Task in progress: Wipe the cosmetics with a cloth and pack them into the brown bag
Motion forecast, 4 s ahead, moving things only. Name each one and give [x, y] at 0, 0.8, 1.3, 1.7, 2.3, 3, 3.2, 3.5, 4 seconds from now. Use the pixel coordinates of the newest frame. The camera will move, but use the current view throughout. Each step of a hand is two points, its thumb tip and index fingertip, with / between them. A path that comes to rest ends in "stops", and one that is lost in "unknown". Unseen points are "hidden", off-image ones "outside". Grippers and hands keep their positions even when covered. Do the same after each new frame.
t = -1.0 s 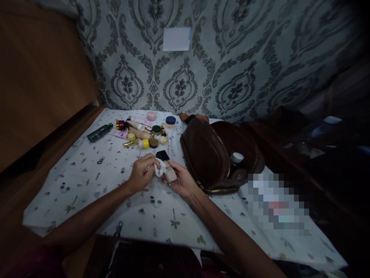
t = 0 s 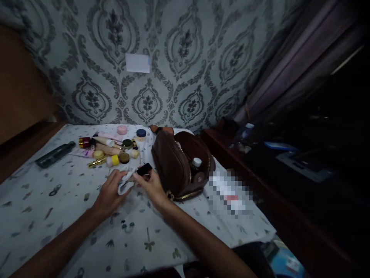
white cloth: [125, 183] [156, 205] [180, 183] [196, 169] [191, 166] [194, 172] [192, 173] [191, 174] [188, 178]
beige foundation bottle with black cap: [140, 172] [207, 151] [209, 159] [210, 157] [211, 161] [207, 161] [206, 164] hidden hidden
left hand: [130, 183]/[130, 174] [162, 204]/[170, 192] [201, 205]/[207, 183] [210, 161]/[207, 155] [207, 160]/[202, 154] [208, 167]/[203, 158] [205, 170]/[204, 162] [202, 172]/[204, 165] [196, 177]/[197, 173]
right hand: [133, 174]/[138, 169] [206, 156]/[210, 147] [208, 164]/[205, 156] [205, 168]/[202, 154] [210, 167]/[206, 148] [205, 172]/[217, 149] [205, 175]/[213, 152] [206, 175]/[213, 153] [208, 177]/[215, 156]

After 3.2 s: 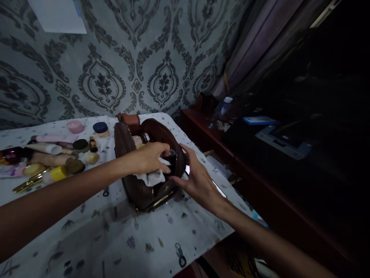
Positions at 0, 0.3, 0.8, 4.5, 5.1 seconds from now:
white cloth: [153, 177] [153, 178] [151, 182] hidden [168, 176]
left hand: [169, 170]/[168, 159] [166, 173]/[170, 161] [160, 179]/[163, 172] unknown
right hand: [170, 175]/[179, 144] [172, 176]/[178, 145] [174, 179]/[181, 149] [178, 168]/[174, 163] [179, 169]/[176, 161]

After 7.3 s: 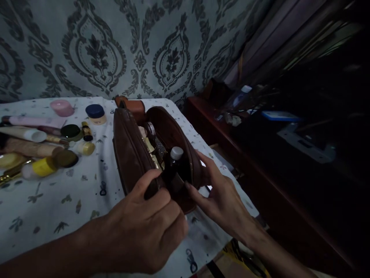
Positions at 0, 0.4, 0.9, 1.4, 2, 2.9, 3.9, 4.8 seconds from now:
white cloth: hidden [179, 244] outside [5, 259] outside hidden hidden hidden
brown leather bag: [157, 158] [157, 160] [155, 172] [150, 175] stops
left hand: [179, 224]/[177, 221] [176, 228]/[171, 238] outside [24, 251]/[21, 248] outside outside outside outside
right hand: [188, 181]/[191, 150] [185, 184]/[192, 151] [166, 225]/[156, 199] outside outside outside outside outside

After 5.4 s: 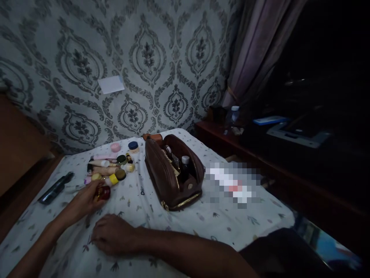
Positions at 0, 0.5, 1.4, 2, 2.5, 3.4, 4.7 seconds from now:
red jar with gold lid: [103, 192] [101, 196] [75, 201] stops
small jar with yellow lid: [112, 180] [112, 180] [112, 178] [114, 197] [111, 196] hidden [117, 202]
left hand: [105, 197]/[105, 182] [114, 199]/[112, 186] [114, 182]/[113, 175] [113, 204]/[111, 188] [90, 189]/[91, 179] [113, 199]/[113, 198] [110, 195]/[116, 189]
right hand: [95, 242]/[93, 240] [116, 203]/[115, 197] [112, 210]/[104, 207] [113, 197]/[117, 191] [114, 205]/[114, 189] [114, 203]/[115, 199] [114, 210]/[116, 200]

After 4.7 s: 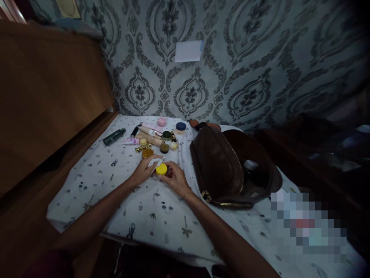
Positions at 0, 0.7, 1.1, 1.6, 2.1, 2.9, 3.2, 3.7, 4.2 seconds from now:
white cloth: [154, 164] [155, 164] [160, 167] [152, 167] [156, 165] [154, 167] [156, 164] [162, 166] [158, 169]
small jar with yellow lid: [161, 170] [165, 166] [168, 166] [162, 168] [164, 166] [160, 168] [165, 166] [170, 167] [167, 166]
left hand: [159, 162]/[163, 159] [159, 164]/[163, 160] [159, 169]/[166, 162] [160, 159]/[160, 167] [162, 165]/[164, 160] [157, 156]/[160, 168] [162, 164]/[164, 158] [164, 174]/[171, 163] [164, 172]/[168, 160]
right hand: [159, 175]/[161, 168] [162, 170]/[166, 161] [162, 169]/[166, 164] [160, 176]/[162, 163] [161, 170]/[166, 164] [159, 174]/[163, 164] [161, 169]/[165, 164] [172, 161]/[170, 166] [165, 166]/[166, 167]

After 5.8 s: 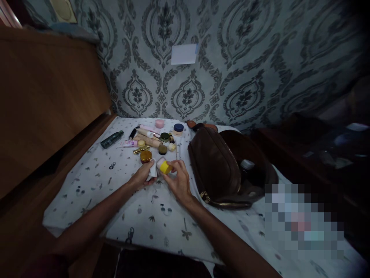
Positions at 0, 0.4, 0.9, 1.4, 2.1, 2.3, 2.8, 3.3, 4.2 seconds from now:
white cloth: [153, 171] [158, 164] [160, 166] [151, 165] [154, 167] [154, 167] [151, 166] [151, 165] [154, 167]
small jar with yellow lid: [163, 166] [166, 166] [169, 164] [154, 175] [165, 164] [165, 164] [161, 172] [159, 173] [164, 168]
left hand: [156, 157]/[156, 171] [158, 166]/[163, 161] [158, 171]/[165, 162] [157, 162]/[155, 167] [155, 163]/[154, 165] [155, 163]/[155, 165] [155, 161]/[154, 164] [155, 159]/[153, 162] [158, 162]/[156, 166]
right hand: [163, 172]/[165, 164] [161, 169]/[168, 167] [166, 166]/[170, 166] [155, 182]/[157, 170] [163, 169]/[167, 163] [168, 165]/[170, 165] [162, 171]/[164, 170] [160, 175]/[159, 165] [166, 165]/[164, 162]

